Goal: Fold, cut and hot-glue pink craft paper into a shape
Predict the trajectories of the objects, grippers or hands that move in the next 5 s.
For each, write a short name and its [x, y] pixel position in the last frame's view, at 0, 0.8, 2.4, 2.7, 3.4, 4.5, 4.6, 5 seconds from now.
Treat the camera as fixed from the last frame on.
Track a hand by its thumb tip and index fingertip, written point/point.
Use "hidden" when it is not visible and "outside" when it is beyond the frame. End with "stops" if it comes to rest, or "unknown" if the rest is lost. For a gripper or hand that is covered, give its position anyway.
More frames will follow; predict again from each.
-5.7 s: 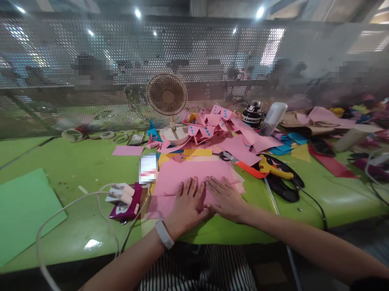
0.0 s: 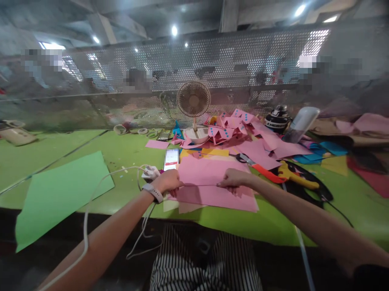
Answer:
folded pink paper triangle: [201, 175] [210, 169] [207, 176] [208, 174] [209, 181] [214, 169] stops
right hand: [216, 186]/[228, 190] [214, 173]/[220, 178] [224, 168]/[210, 164] [227, 165]/[212, 159] [219, 181]/[203, 180] [217, 168]/[218, 170] stops

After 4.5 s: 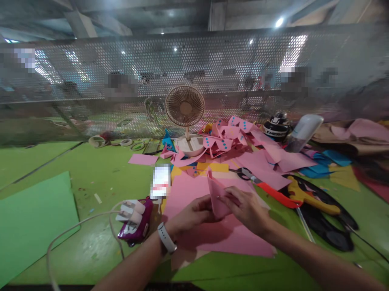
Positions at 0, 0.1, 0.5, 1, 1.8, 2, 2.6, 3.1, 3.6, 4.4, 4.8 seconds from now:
folded pink paper triangle: [218, 199] [218, 199] [217, 194] [235, 217] [235, 218] [236, 218] [235, 218] [235, 219] [237, 219] [213, 185] [211, 186]
left hand: [221, 217]/[226, 204] [220, 215]/[225, 201] [221, 205]/[223, 209] [229, 218]/[222, 227] [231, 215]/[217, 226] [230, 213]/[217, 225] [230, 213]/[214, 225] [229, 215]/[216, 227] [231, 226]/[230, 236] [217, 197]/[220, 199] [218, 196]/[221, 198]
right hand: [221, 198]/[223, 199] [222, 198]/[224, 198] [222, 196]/[224, 197] [220, 191]/[224, 196] [221, 189]/[226, 198] [222, 189]/[225, 197] [221, 190]/[223, 196] [221, 189]/[224, 197] [222, 190]/[226, 198] [221, 197]/[216, 197] [227, 186]/[225, 196]

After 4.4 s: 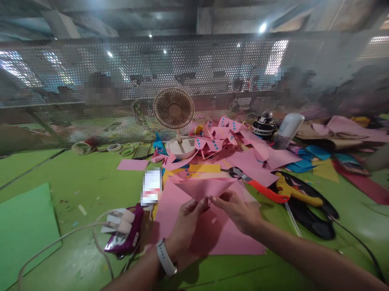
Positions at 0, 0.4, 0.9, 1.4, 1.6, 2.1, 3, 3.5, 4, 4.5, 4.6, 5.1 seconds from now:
folded pink paper triangle: [204, 188] [203, 188] [197, 184] [203, 186] [203, 187] [203, 188] [203, 191] [201, 191] [200, 190] [201, 188] [204, 183] [208, 182]
left hand: [208, 200]/[211, 201] [210, 199]/[213, 200] [203, 195]/[204, 198] [208, 200]/[209, 201] [208, 200]/[211, 201] [208, 199]/[209, 201] [214, 207]/[217, 209] [212, 207]/[216, 212] [210, 207]/[212, 211] [207, 201]/[208, 203] [201, 195]/[199, 196] [207, 198]/[206, 203]
right hand: [212, 199]/[208, 200] [218, 187]/[216, 198] [221, 182]/[216, 184] [207, 201]/[208, 206] [210, 197]/[210, 208] [214, 190]/[217, 199] [211, 195]/[215, 205] [211, 197]/[215, 205] [225, 173]/[224, 185] [214, 192]/[218, 204] [216, 188]/[220, 199] [217, 189]/[218, 199]

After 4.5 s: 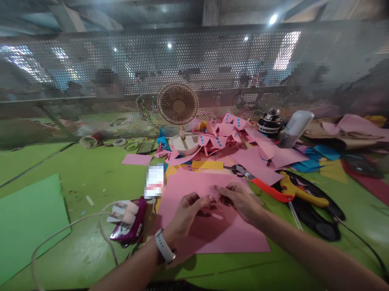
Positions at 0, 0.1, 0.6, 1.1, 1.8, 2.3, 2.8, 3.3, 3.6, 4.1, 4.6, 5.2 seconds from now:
folded pink paper triangle: [203, 184] [206, 178] [209, 178] [210, 178] [207, 175] [205, 190] [208, 185] [206, 183] [205, 181] [205, 181] stops
orange utility knife: [266, 187] [266, 187] [266, 187] [266, 187] [266, 187] [266, 187] [266, 187] [266, 187] [266, 187] [259, 182] [256, 169] [257, 173]
left hand: [208, 196]/[209, 199] [203, 191]/[201, 191] [209, 193]/[207, 199] [209, 195]/[207, 200] [199, 188]/[197, 190] [192, 188]/[195, 191] [195, 194]/[194, 181] [193, 186]/[191, 187] stops
right hand: [215, 188]/[220, 200] [218, 184]/[221, 196] [218, 185]/[219, 195] [218, 186]/[219, 197] [235, 162]/[224, 173] [213, 194]/[220, 200] [214, 183]/[229, 192] [222, 183]/[225, 193] [246, 178]/[243, 177] [253, 180]/[250, 175] [241, 169]/[239, 165] [241, 176]/[244, 175]

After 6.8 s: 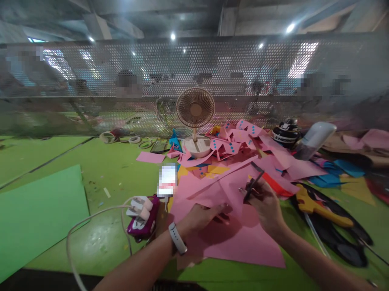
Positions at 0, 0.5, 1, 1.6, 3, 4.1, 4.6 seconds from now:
folded pink paper triangle: [224, 188] [197, 170] stops
black-handled scissors: [252, 185] [237, 201] [233, 206] stops
left hand: [228, 204]/[228, 216] [201, 181]/[202, 185] [205, 182]/[205, 190] [207, 181]/[206, 193] [204, 181]/[207, 189] [193, 176]/[196, 178] [194, 176]/[196, 180]
right hand: [242, 190]/[250, 186] [231, 210]/[238, 208] [228, 218]/[238, 220] [229, 218]/[237, 220] [228, 215]/[238, 219] [228, 219]/[239, 220] [226, 219]/[240, 220]

